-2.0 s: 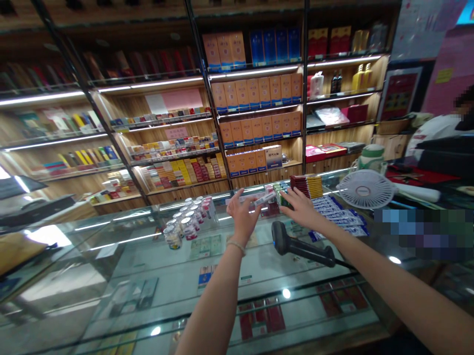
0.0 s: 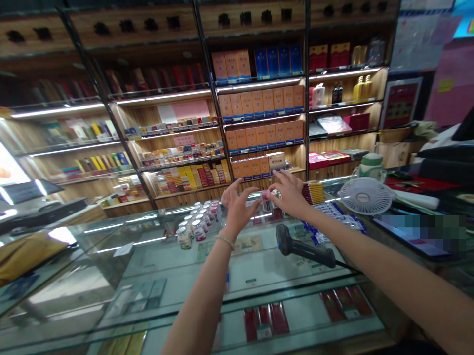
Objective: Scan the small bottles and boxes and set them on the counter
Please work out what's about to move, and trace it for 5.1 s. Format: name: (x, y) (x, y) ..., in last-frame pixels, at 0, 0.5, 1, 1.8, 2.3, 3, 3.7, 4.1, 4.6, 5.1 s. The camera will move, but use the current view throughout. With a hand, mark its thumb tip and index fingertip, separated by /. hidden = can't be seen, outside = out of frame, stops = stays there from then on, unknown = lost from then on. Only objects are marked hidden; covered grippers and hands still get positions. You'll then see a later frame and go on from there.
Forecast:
small pink and white box: (266, 202) (247, 209) (228, 215) (218, 224) (217, 225) (218, 223) (217, 222) (217, 221) (217, 213) (217, 213)
left hand: (259, 200)/(256, 191) (243, 206)/(242, 200) (220, 213)/(220, 207) (209, 227)/(210, 222) (208, 225)/(211, 222) (208, 222)/(214, 218) (207, 217)/(211, 216) (208, 218)/(211, 216) (211, 217)/(211, 203) (210, 206)/(201, 194)
right hand: (267, 194)/(269, 193) (246, 202)/(249, 202) (226, 209)/(228, 209) (216, 223)/(217, 223) (216, 224)/(217, 222) (221, 229)/(217, 218) (221, 225)/(217, 213) (222, 224)/(217, 213) (221, 225)/(218, 207) (217, 219)/(214, 197)

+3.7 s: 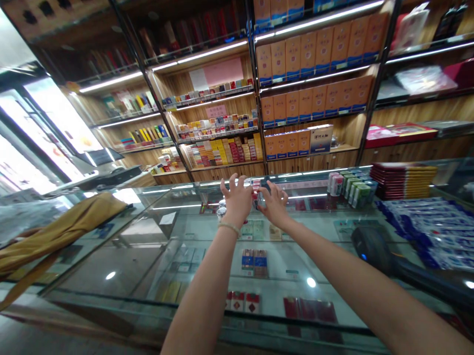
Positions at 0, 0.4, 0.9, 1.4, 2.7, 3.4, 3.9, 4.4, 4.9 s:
small pink and white box: (256, 200) (255, 199) (257, 190) stops
left hand: (249, 195)/(253, 194) (250, 197)/(253, 194) (253, 196)/(253, 179) (256, 183)/(245, 166) (317, 161)/(302, 145) (326, 160)/(318, 148) (330, 167)/(327, 156) (332, 180)/(334, 168) (334, 177)/(331, 174)
right hand: (262, 205)/(258, 191) (263, 204)/(258, 190) (262, 205)/(260, 184) (259, 198)/(259, 172) (334, 173)/(338, 145) (351, 166)/(355, 146) (345, 166)/(344, 154) (340, 178)/(337, 170) (340, 177)/(335, 173)

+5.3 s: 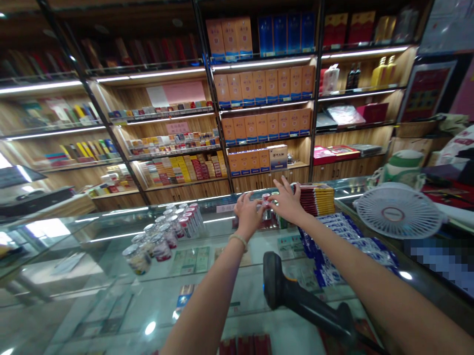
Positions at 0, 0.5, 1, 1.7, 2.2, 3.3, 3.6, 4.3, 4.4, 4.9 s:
black barcode scanner: (302, 300) (302, 300) (302, 300) (302, 300) (302, 300) (302, 300) (302, 300) (302, 300) (302, 300) (293, 295)
small pink and white box: (267, 206) (268, 223) (269, 231) (268, 230) (265, 217) (266, 221) (265, 221) (268, 222) stops
left hand: (265, 207)/(264, 205) (264, 219)/(263, 218) (266, 229)/(265, 225) (266, 242)/(266, 239) (256, 225)/(257, 225) (253, 229)/(252, 222) (251, 229)/(252, 223) (254, 230)/(253, 223) stops
right hand: (268, 203)/(268, 203) (269, 215)/(270, 217) (270, 223)/(272, 224) (271, 221)/(273, 223) (279, 213)/(278, 213) (278, 222)/(276, 216) (277, 222)/(274, 216) (281, 278)/(282, 242) (282, 297)/(284, 257) (291, 302)/(289, 281)

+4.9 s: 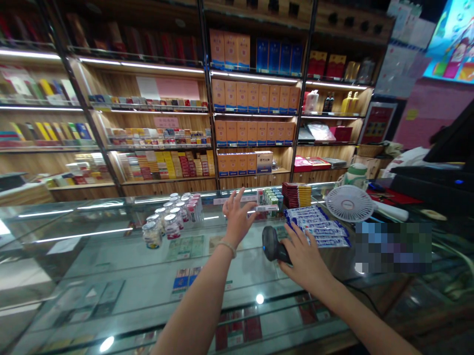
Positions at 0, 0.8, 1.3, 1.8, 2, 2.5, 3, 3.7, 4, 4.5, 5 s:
black barcode scanner: (284, 251) (297, 242) (289, 243) (281, 250) (281, 252) (287, 259) stops
small pink and white box: (267, 208) (266, 207) (265, 207) (265, 207) (265, 207) (266, 207) (265, 206) (256, 203) (259, 200) (252, 191) (218, 208)
left hand: (256, 213)/(256, 207) (255, 212)/(255, 207) (254, 212)/(255, 207) (255, 212)/(255, 207) (254, 212)/(255, 207) (255, 212)/(255, 207) (254, 211)/(254, 207) (254, 211)/(251, 207) (255, 208)/(253, 205) (249, 201)/(246, 197) (215, 219)/(212, 214)
right hand: (282, 257)/(281, 245) (297, 256)/(292, 237) (292, 254)/(290, 244) (279, 257)/(281, 245) (277, 260)/(278, 245) (274, 255)/(276, 235) (275, 217)/(274, 206) (267, 205)/(260, 196) (266, 195)/(262, 194) (258, 183)/(256, 181) (222, 200)/(222, 198)

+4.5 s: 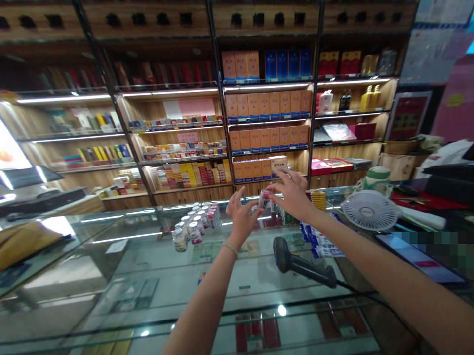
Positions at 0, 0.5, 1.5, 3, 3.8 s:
small pink and white box: (263, 200) (235, 215) (212, 237) (213, 231) (213, 228)
left hand: (261, 209)/(258, 205) (231, 226)/(229, 221) (207, 253)/(207, 250) (205, 233)/(208, 227) (204, 229)/(208, 222)
right hand: (268, 194)/(267, 191) (236, 209)/(236, 207) (209, 235)/(210, 233) (217, 238)/(213, 225) (217, 233)/(213, 220)

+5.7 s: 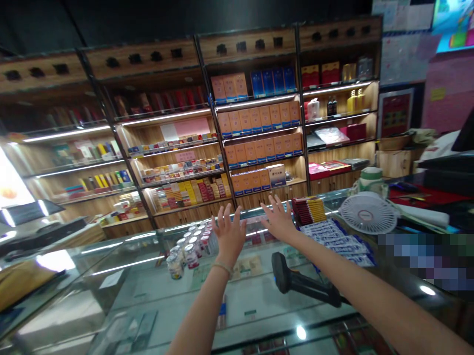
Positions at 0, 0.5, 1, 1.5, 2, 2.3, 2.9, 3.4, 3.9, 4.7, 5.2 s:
small pink and white box: (272, 217) (272, 217) (272, 217) (272, 217) (272, 215) (272, 216) (271, 228) (272, 233) (274, 232) (273, 229) (273, 228)
left hand: (244, 220)/(240, 208) (256, 208)/(251, 200) (259, 200)/(254, 194) (265, 210)/(261, 203) (272, 217)/(270, 213) (271, 216)/(270, 216) (270, 231)/(269, 231) (271, 238)/(269, 236) (272, 242)/(270, 240) (267, 235)/(265, 230) (266, 233)/(265, 230)
right hand: (262, 219)/(262, 205) (273, 209)/(274, 197) (273, 205)/(273, 194) (271, 209)/(272, 205) (273, 211)/(273, 210) (274, 211)/(273, 210) (279, 226)/(272, 223) (282, 231)/(273, 225) (281, 231)/(276, 224) (282, 228)/(284, 227) (285, 225)/(281, 215)

